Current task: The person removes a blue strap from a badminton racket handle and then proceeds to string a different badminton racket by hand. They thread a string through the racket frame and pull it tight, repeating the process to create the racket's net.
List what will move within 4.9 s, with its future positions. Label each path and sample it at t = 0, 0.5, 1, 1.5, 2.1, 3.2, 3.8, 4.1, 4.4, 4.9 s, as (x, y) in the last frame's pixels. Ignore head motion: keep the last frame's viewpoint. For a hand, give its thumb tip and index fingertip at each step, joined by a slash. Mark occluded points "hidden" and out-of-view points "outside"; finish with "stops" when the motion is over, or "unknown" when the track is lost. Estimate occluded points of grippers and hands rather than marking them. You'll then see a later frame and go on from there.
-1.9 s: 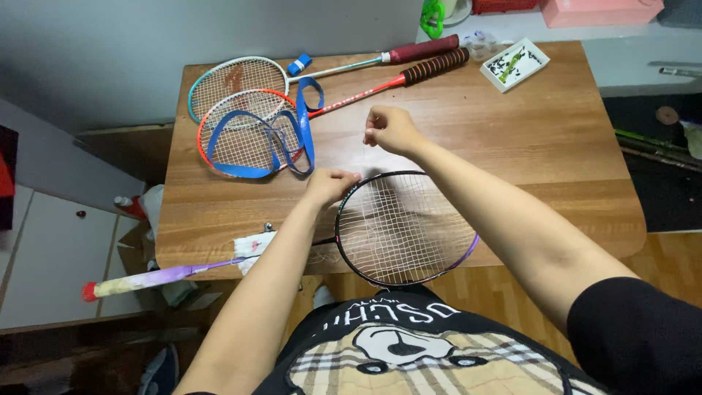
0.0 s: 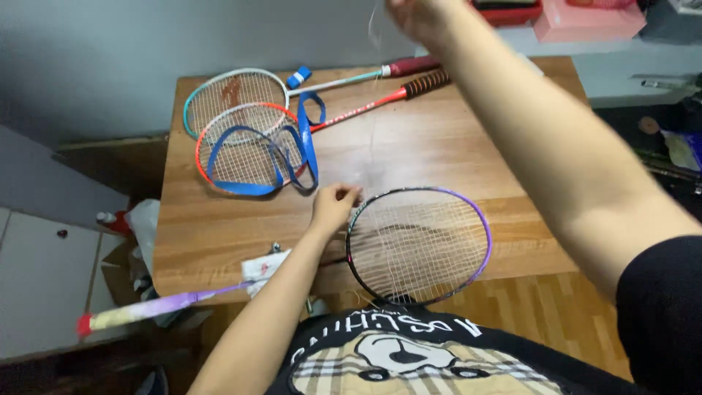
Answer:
thin white racket string: (373, 110) (307, 157) (372, 149) (397, 136) (340, 168) (355, 150) (368, 190) (465, 119) (360, 201) (351, 183)
left hand: (354, 186)/(355, 191) (252, 96)/(261, 110) (372, 175)/(368, 171) (380, 190)/(381, 187) (297, 132)/(307, 154) (309, 108)/(316, 111) (370, 181)/(375, 183) (491, 155)/(488, 156) (362, 179)/(355, 190) (353, 164)/(353, 175)
right hand: outside (335, 176)/(337, 185) (399, 83)/(403, 82) (443, 34)/(440, 32) (389, 141)/(385, 154) (390, 151)/(387, 143) (410, 303)/(397, 306) (408, 302)/(395, 308) (411, 305)/(398, 307) (383, 299)/(374, 296)

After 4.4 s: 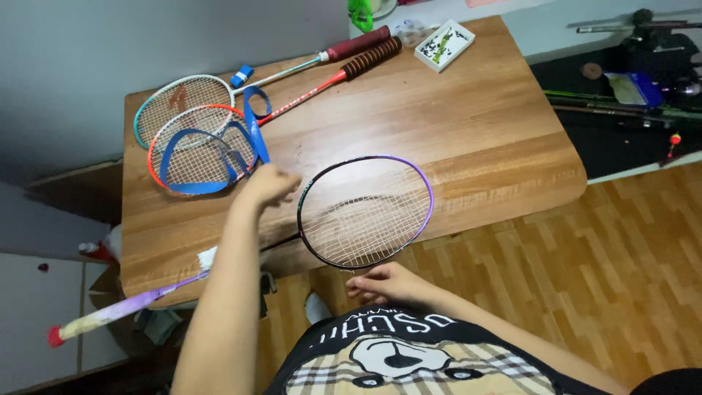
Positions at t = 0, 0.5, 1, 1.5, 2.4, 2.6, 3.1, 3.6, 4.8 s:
long blue grip strap: (219, 150) (219, 150) (219, 150) (219, 150) (212, 138) (210, 135) (160, 50) (143, 104) (126, 57)
thin white racket string: (296, 189) (298, 176) (278, 170) (299, 168) (276, 189) (275, 186) (267, 187) stops
left hand: (296, 168)/(293, 180) (301, 157)/(305, 168) (278, 155)/(276, 151) (298, 139)/(306, 138) (251, 145)/(229, 142) (260, 161)/(223, 134) (153, 59)/(145, 43) (182, 138)/(166, 122) outside/(208, 4)
right hand: (358, 278)/(350, 283) (332, 277)/(327, 277) (330, 265)/(320, 270) (337, 268)/(323, 271) (337, 273)/(323, 276) (337, 273)/(323, 277) (338, 277)/(329, 281) (342, 274)/(343, 274) (307, 188)/(323, 149)

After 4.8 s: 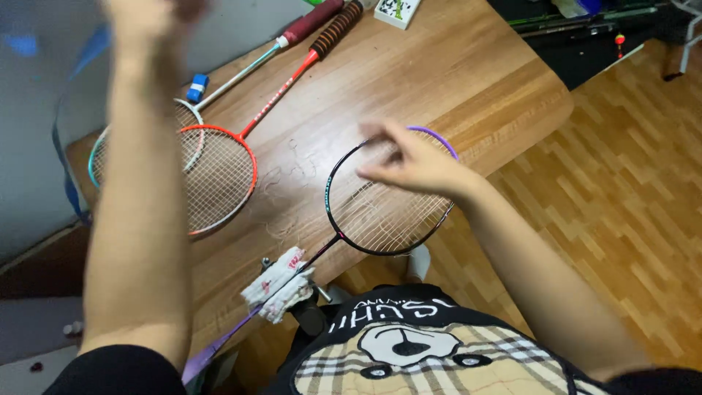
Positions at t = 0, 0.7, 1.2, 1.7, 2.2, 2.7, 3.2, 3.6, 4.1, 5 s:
long blue grip strap: (75, 82) (323, 86) (310, 69) outside (321, 39) stops
thin white racket string: (287, 187) (287, 187) (287, 187) (287, 187) (287, 187) (251, 202) (288, 181) (276, 186) (273, 193) (263, 226)
left hand: outside (310, 46)/(303, 74) (264, 113)/(279, 129) outside (323, 42)/(322, 47) (319, 169)/(324, 170) (288, 158)/(294, 166) (274, 163)/(280, 170) (273, 171)/(280, 176) (366, 249)/(364, 244)
right hand: (363, 174)/(361, 128) (346, 75)/(335, 52) outside unknown

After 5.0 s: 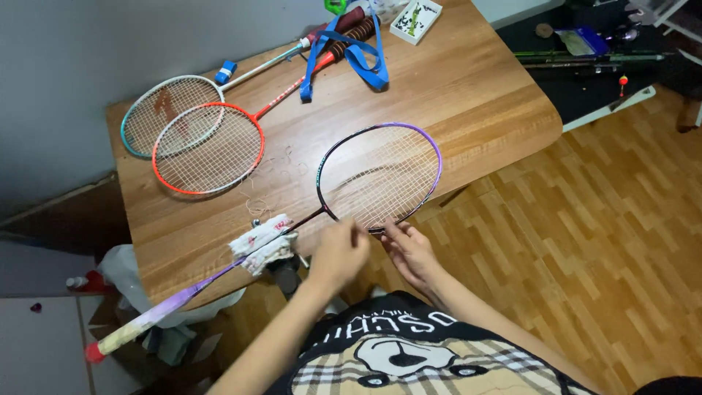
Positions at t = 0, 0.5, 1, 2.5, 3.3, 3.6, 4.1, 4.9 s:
thin white racket string: (269, 189) (270, 189) (268, 183) (384, 257) (382, 244) (390, 242) (407, 235) (377, 246)
left hand: (359, 234)/(358, 230) (367, 237)/(372, 242) (368, 238)/(373, 242) (374, 248)/(390, 246) (373, 240)/(378, 249) (375, 234)/(384, 242) (381, 241)/(384, 251) (364, 281)/(367, 278)
right hand: (393, 224)/(390, 222) (385, 238)/(378, 239) (384, 236)/(380, 239) (395, 308)/(403, 319) (383, 235)/(384, 251) (386, 247)/(392, 259) (397, 275)/(397, 281) (369, 255)/(360, 254)

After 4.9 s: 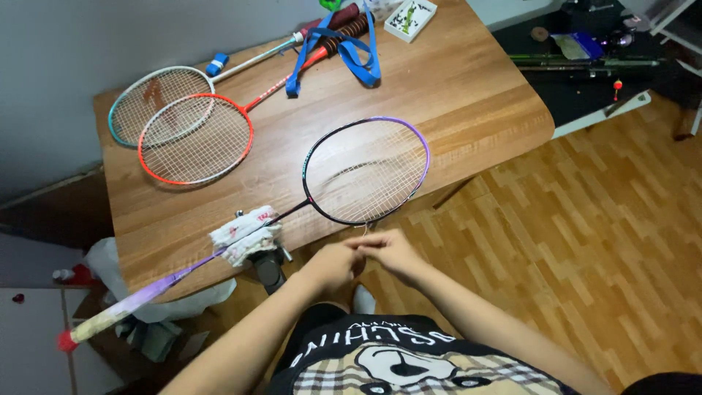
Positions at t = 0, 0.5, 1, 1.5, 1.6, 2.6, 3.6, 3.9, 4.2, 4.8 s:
thin white racket string: (364, 235) (371, 244) (375, 236) (344, 238) (353, 237) (382, 243) (370, 238) (377, 289) (372, 246) (363, 227)
left hand: (353, 273)/(356, 271) (361, 286)/(363, 273) (367, 285)/(364, 286) (377, 286)/(375, 288) (376, 286)/(374, 288) (372, 279)/(378, 279) (379, 248)/(388, 253) (386, 301)/(384, 309) (385, 279)/(387, 287) (317, 155)/(323, 156)
right hand: (358, 247)/(350, 245) (395, 266)/(395, 277) (402, 291)/(390, 279) (365, 231)/(363, 245) (366, 231)/(361, 244) (394, 287)/(387, 286) (434, 326)/(441, 342) (418, 314)/(418, 308) (380, 269)/(371, 265) (429, 254)/(430, 250)

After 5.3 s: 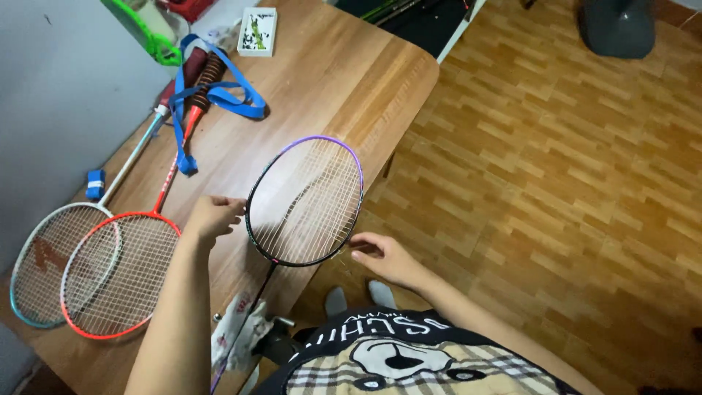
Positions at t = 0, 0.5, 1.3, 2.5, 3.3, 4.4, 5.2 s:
thin white racket string: (342, 252) (343, 251) (341, 251) (342, 253) (221, 233) (229, 262) (195, 236)
left hand: (242, 197)/(244, 203) (231, 186)/(242, 192) (245, 199)/(251, 204) (245, 202)/(251, 210) (184, 234)/(191, 234) (235, 229)/(228, 226) (167, 217)/(177, 223)
right hand: (355, 254)/(350, 241) (348, 250)/(343, 250) (347, 244)/(346, 244) (348, 249)/(343, 243) (343, 258)/(353, 258) (218, 332)/(211, 339) (250, 194)/(238, 195)

